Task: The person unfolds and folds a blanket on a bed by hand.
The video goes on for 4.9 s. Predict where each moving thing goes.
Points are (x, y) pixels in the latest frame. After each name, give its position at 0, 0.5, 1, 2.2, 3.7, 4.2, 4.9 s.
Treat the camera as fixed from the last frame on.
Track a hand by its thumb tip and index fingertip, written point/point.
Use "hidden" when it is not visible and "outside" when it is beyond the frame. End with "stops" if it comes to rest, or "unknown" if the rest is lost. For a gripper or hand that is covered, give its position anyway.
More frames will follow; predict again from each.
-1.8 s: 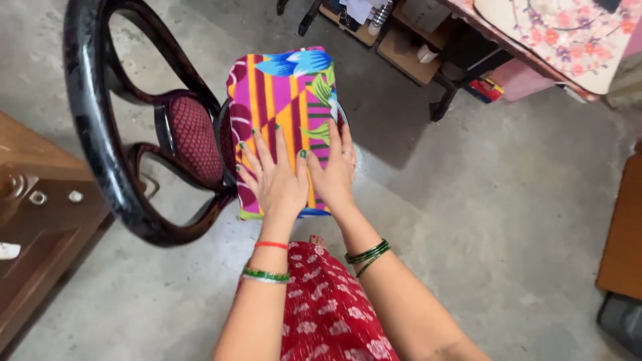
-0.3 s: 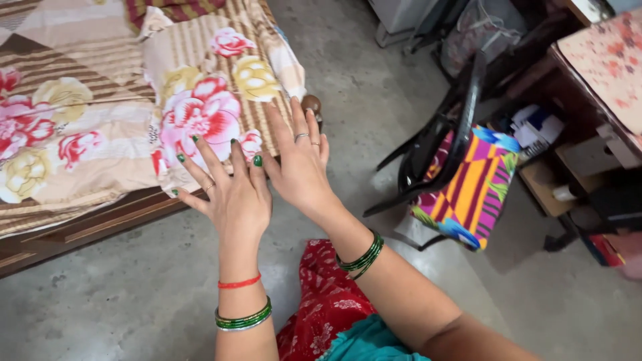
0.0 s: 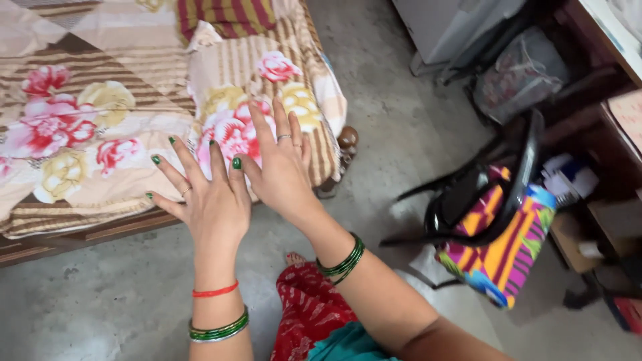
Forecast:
left hand: (237, 167)/(213, 144) (121, 128)/(91, 102) outside outside outside outside outside
right hand: (243, 162)/(255, 105) (127, 120)/(130, 56) outside outside outside outside outside

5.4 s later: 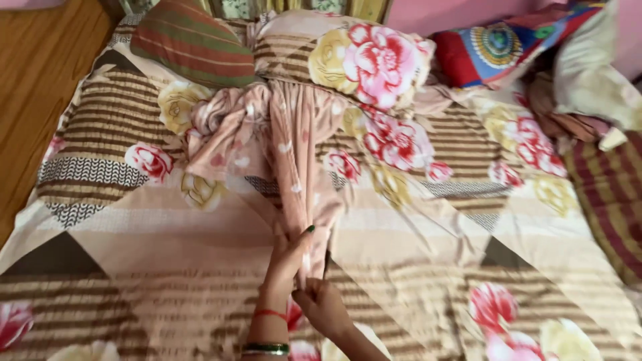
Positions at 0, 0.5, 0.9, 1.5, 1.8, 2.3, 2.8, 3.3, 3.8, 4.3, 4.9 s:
pink heart-patterned blanket: (281, 145) (277, 185) (348, 279) outside outside outside outside outside outside outside outside
beige floral pillow with brown stripes: (343, 60) (343, 60) (343, 60) (343, 60) (343, 60) (343, 60) (343, 60) (343, 60) (343, 60) (343, 60) (461, 229)
left hand: (311, 230)/(278, 208) (353, 323)/(358, 294) outside outside outside outside outside outside outside outside (497, 315)/(448, 313)
right hand: (296, 293)/(302, 300) (415, 355)/(398, 357) outside outside outside outside outside outside outside outside (568, 280)/(556, 279)

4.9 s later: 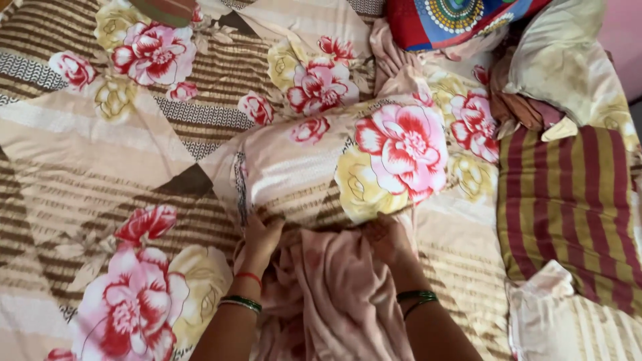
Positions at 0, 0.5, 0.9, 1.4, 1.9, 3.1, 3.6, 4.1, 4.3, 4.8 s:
pink heart-patterned blanket: (331, 291) (331, 291) (331, 291) (346, 244) (342, 277) outside outside outside outside outside
beige floral pillow with brown stripes: (336, 168) (325, 163) (297, 58) (295, 80) stops
left hand: (284, 218)/(257, 215) (265, 176)/(247, 178) (241, 104)/(237, 101) (318, 253)/(312, 252) (301, 296)/(294, 265) outside outside outside outside outside
right hand: (380, 214)/(374, 213) (371, 168)/(365, 164) (314, 60)/(312, 61) (369, 263)/(378, 259) (366, 302)/(350, 286) outside outside outside outside outside

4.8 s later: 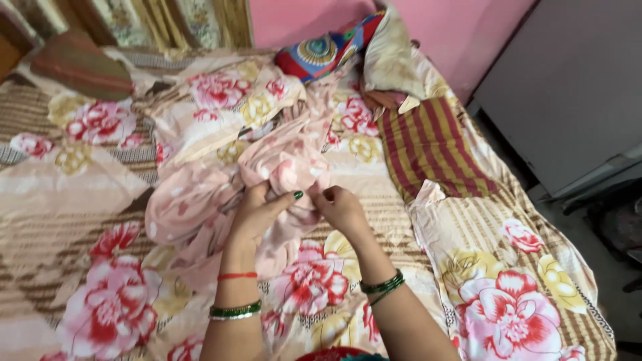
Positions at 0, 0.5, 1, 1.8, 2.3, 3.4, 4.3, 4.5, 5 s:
pink heart-patterned blanket: (246, 196) (246, 179) (239, 177) (240, 181) (234, 183) (255, 187) (269, 187) (238, 192) (235, 193)
left hand: (295, 196)/(293, 179) (300, 175)/(300, 167) (297, 173)/(297, 159) (305, 181)/(298, 178) (294, 178)/(294, 174) (246, 216)/(240, 214) (270, 147)/(269, 146) (310, 169)/(311, 161) (302, 174)/(302, 163)
right hand: (315, 195)/(324, 204) (314, 167)/(306, 169) (306, 172)/(301, 155) (332, 157)/(327, 156) (306, 195)/(300, 165) (399, 151)/(397, 142) (380, 152)/(376, 149) (331, 179)/(336, 142) (321, 175)/(314, 171)

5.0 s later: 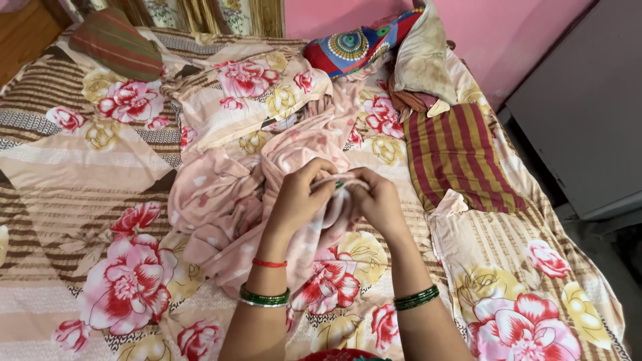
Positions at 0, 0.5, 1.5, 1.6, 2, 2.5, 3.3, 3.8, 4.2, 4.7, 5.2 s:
pink heart-patterned blanket: (266, 201) (292, 195) (288, 194) (292, 193) (270, 185) (285, 190) (308, 173) (327, 118) (349, 101) (323, 163) (314, 174)
left hand: (333, 183)/(332, 172) (289, 201)/(290, 191) (297, 207)/(296, 196) (289, 210)/(288, 201) (312, 178)/(315, 169) (307, 206)/(306, 195) (265, 117)/(265, 97) (274, 1)/outside outside (341, 55)/(343, 44) (315, 93)/(317, 85)
right hand: (350, 185)/(343, 180) (400, 167)/(394, 163) (371, 165)/(364, 163) (384, 161)/(381, 152) (330, 212)/(317, 204) (363, 187)/(354, 175) (432, 140)/(433, 133) (481, 48)/(489, 19) (555, 27)/outside (380, 101)/(365, 15) (346, 100)/(335, 81)

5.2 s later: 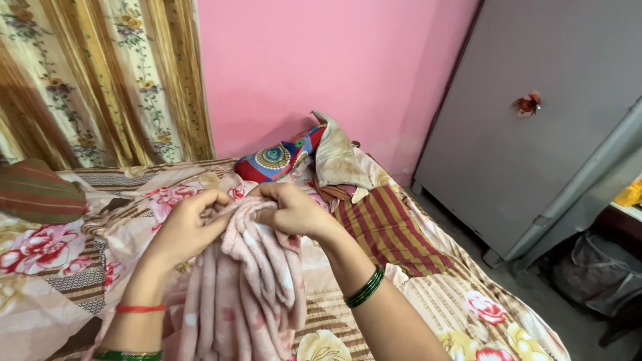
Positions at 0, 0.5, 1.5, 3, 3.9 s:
pink heart-patterned blanket: (241, 286) (250, 270) (248, 265) (244, 255) (240, 252)
left hand: (232, 216)/(233, 209) (191, 244)/(190, 232) (260, 162)/(253, 154) (223, 177)/(230, 167) (236, 151)/(228, 142)
right hand: (257, 218)/(247, 204) (295, 189)/(294, 176) (259, 196)/(251, 169) (260, 172)/(249, 159) (246, 179)/(229, 150)

